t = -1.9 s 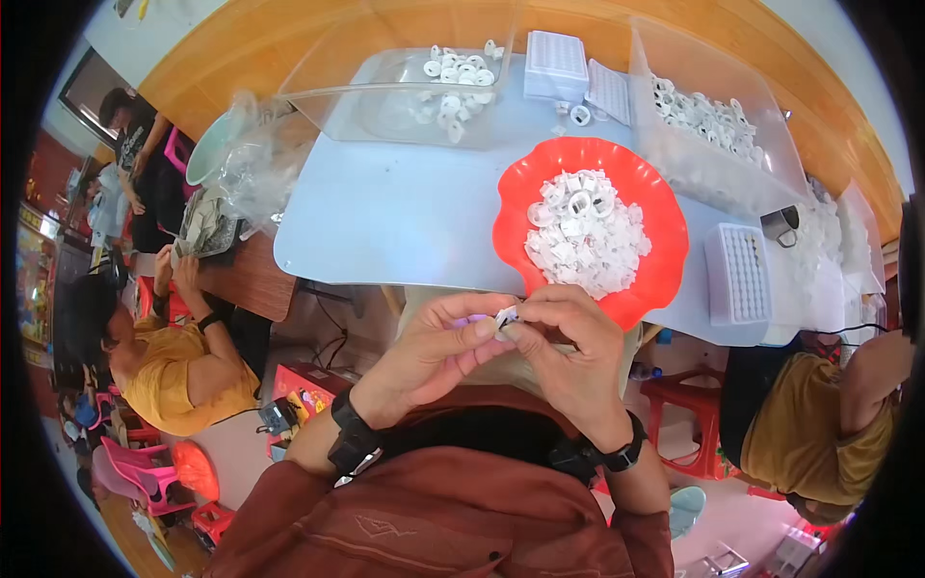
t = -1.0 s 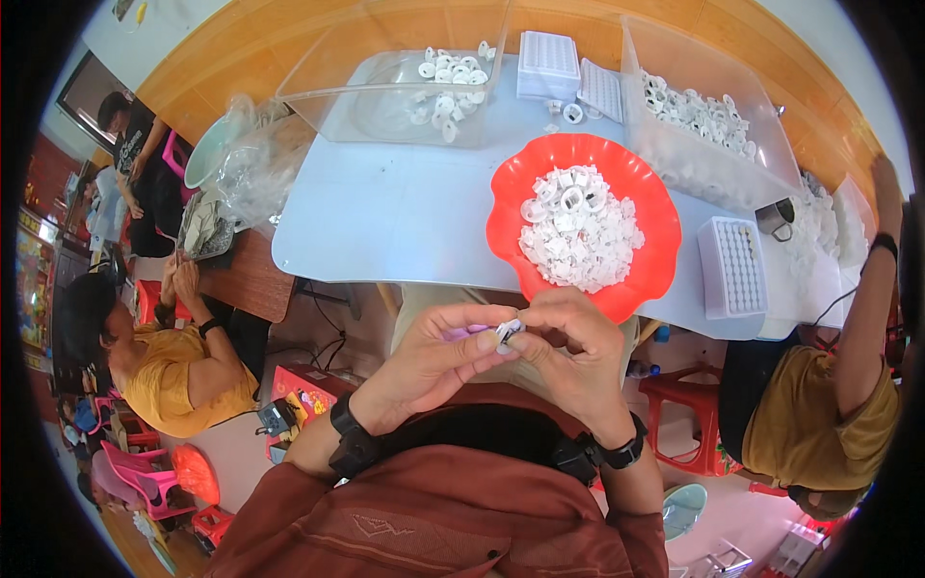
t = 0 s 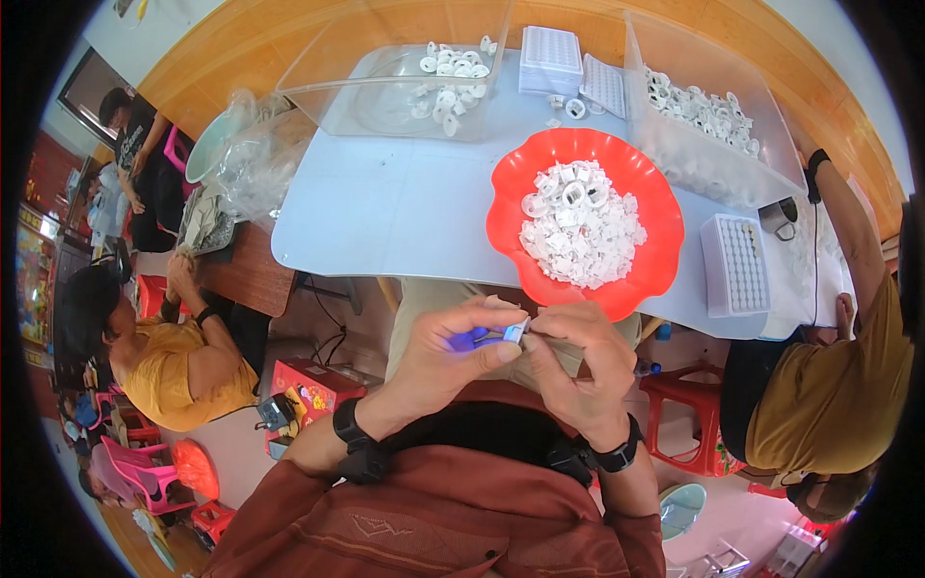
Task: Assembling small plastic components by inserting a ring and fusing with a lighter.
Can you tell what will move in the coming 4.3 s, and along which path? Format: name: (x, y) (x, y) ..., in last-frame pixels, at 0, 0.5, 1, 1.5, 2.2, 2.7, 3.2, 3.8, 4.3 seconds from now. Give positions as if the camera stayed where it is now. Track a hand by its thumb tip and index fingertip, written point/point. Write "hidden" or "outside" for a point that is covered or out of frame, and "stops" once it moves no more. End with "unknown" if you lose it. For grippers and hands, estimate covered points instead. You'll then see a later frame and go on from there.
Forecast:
white plastic LED ring base: (513, 334) (519, 335) (521, 339) (520, 343) (521, 339) (518, 330) (475, 297) (469, 293) (444, 282)
left hand: (512, 354)/(526, 322) (519, 356)/(534, 317) (526, 358)/(538, 324) (520, 361)/(532, 327) (521, 357)/(531, 326) (517, 349)/(525, 313) (484, 317)/(477, 285) (473, 309)/(467, 282) (453, 296)/(451, 274)
right hand: (529, 337)/(543, 324) (535, 341)/(551, 329) (541, 343)/(559, 336) (533, 351)/(557, 343) (536, 344)/(560, 333) (531, 337)/(551, 323) (579, 314)/(584, 303) (518, 334)/(514, 317) (457, 303)/(453, 274)

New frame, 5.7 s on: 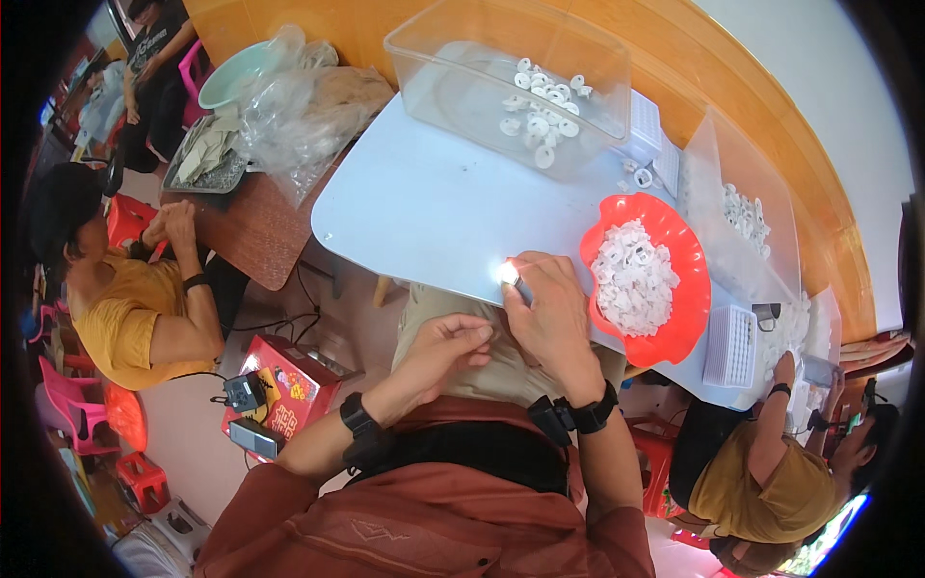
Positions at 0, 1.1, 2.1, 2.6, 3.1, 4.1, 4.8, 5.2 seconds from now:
white plastic LED ring base: (509, 273) (507, 276) (510, 280) (505, 294) (505, 285) (524, 302) (526, 313) (565, 327)
left hand: (483, 329)/(489, 327) (484, 301)/(495, 301) (475, 271)/(507, 273) (481, 280)/(512, 279) (489, 288)/(510, 286) (494, 302)/(519, 308) (486, 319)/(499, 344) (540, 273)/(525, 267)
right hand: (510, 288)/(515, 262) (514, 287)/(512, 267) (510, 297)/(513, 275) (517, 305)/(518, 281) (515, 295)/(516, 277) (535, 303)/(528, 290) (530, 323)/(532, 305) (571, 346)/(577, 333)

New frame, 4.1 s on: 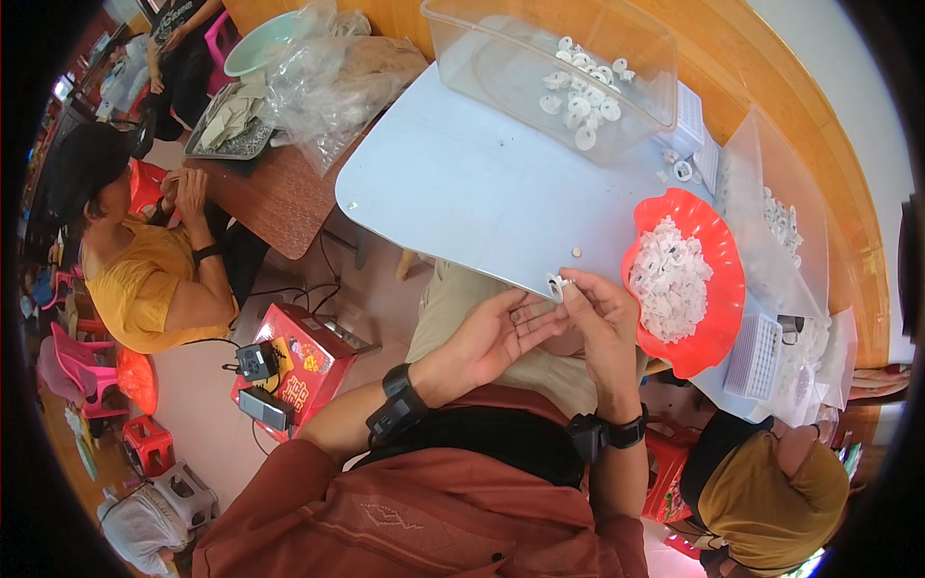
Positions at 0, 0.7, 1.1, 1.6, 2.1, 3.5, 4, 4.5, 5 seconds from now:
white plastic LED ring base: (558, 286) (559, 297) (600, 316) (640, 329) (664, 336) (693, 332) (708, 325) (740, 253) (706, 173)
left hand: (525, 284)/(550, 292) (517, 301)/(529, 328) (576, 257)/(561, 250) (575, 261)/(572, 243) (571, 261)/(567, 249) (576, 266)/(574, 246) stops
right hand: (569, 288)/(562, 274) (563, 309)/(566, 290) (604, 337)/(612, 323) (648, 345)/(653, 337) (670, 351)/(675, 342) (705, 340)/(700, 322) (721, 332)/(715, 317) (752, 259)/(744, 248) (717, 182)/(716, 177)

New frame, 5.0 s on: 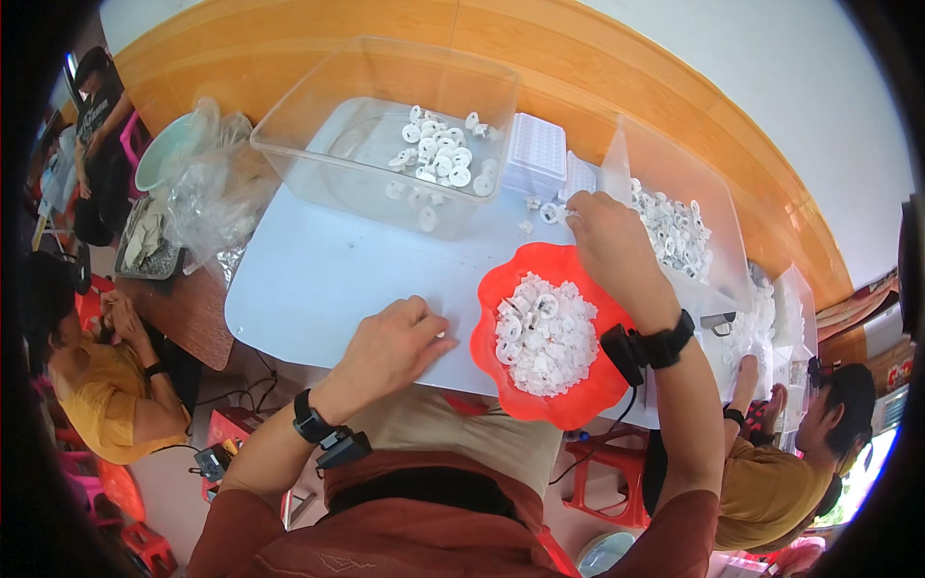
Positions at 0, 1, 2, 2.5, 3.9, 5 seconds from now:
white plastic LED ring base: (567, 214) (544, 215) stops
left hand: (448, 346)/(439, 331) (446, 353)/(439, 327) (442, 338)/(446, 328) (443, 336)/(447, 327) (446, 335)/(448, 322) (452, 361)/(452, 346)
right hand: (579, 221)/(578, 215) (608, 344)/(610, 331) (595, 442)/(597, 433) (662, 422)/(665, 414) (599, 452)/(605, 441) (562, 484)/(567, 473)

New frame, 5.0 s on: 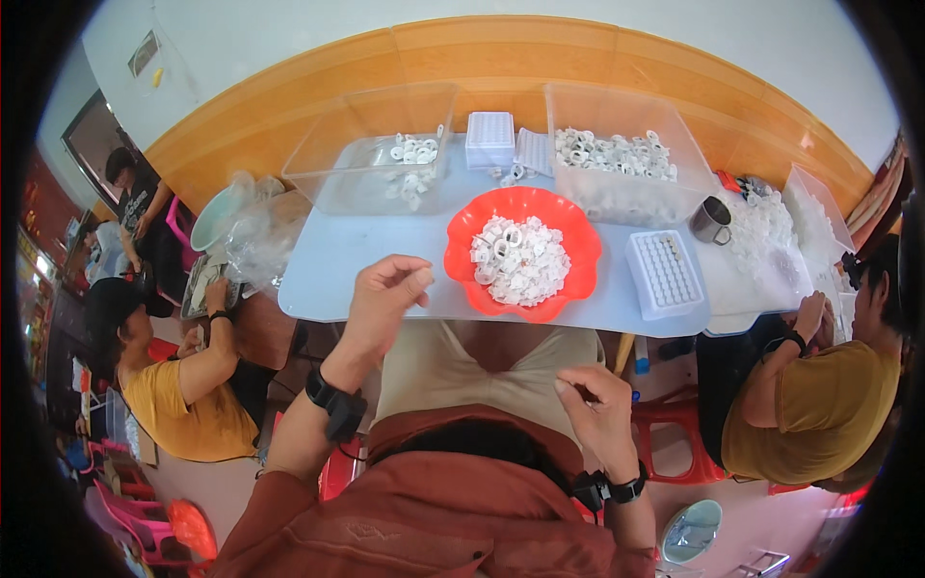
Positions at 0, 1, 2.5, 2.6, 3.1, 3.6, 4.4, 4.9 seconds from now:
white plastic LED ring base: (513, 236) (513, 236) hidden hidden hidden (525, 275) (522, 304) (517, 309)
silver button battery: hidden (529, 358) (583, 353) (583, 353) (586, 354) (568, 306) (536, 305) (531, 312)
left hand: (426, 275)/(428, 268) (512, 356)/(526, 347) (507, 248)/(512, 240) (508, 249)/(511, 240) (516, 242)/(512, 236) (521, 268)/(517, 268) (506, 307)/(524, 292) (504, 316)/(525, 299)
right hand: (559, 390)/(560, 376) (524, 372)/(531, 356) (582, 360)/(585, 353) (582, 359)/(585, 352) (584, 358)/(586, 352) (567, 313)/(569, 307) (534, 312)/(534, 302) (530, 320)/(529, 308)

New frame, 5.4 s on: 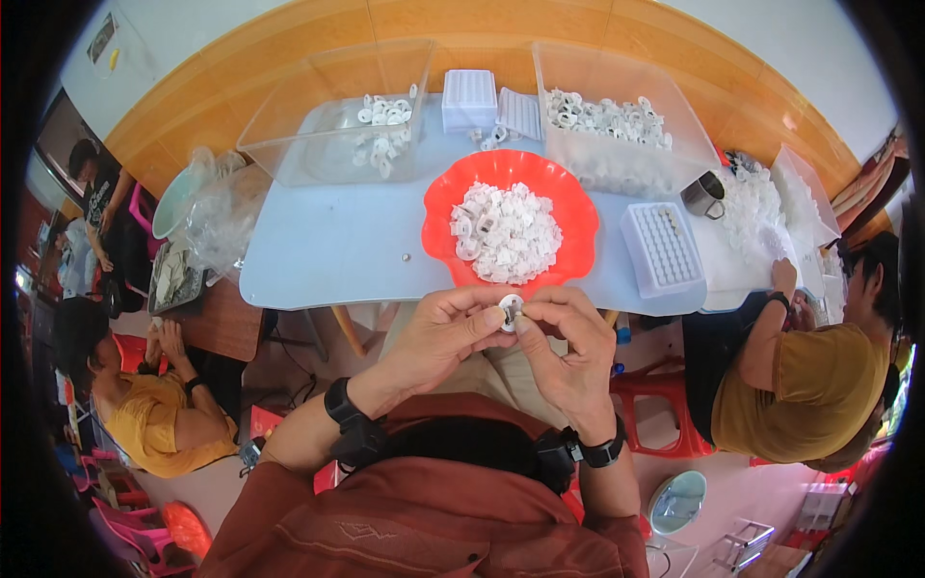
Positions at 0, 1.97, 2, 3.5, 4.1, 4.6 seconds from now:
white plastic LED ring base: (510, 312) (509, 347) (509, 348) (501, 344) (495, 335) (493, 336)
left hand: (494, 310)/(516, 294) (503, 337)/(519, 325) (502, 338)/(518, 325) (491, 330)/(509, 325) (476, 321)/(503, 318) (472, 322)/(502, 320)
right hand: (523, 324)/(527, 309) (526, 350)/(527, 345) (526, 350)/(526, 346) (515, 350)/(526, 349) (514, 353)/(520, 337) (509, 352)/(513, 333)

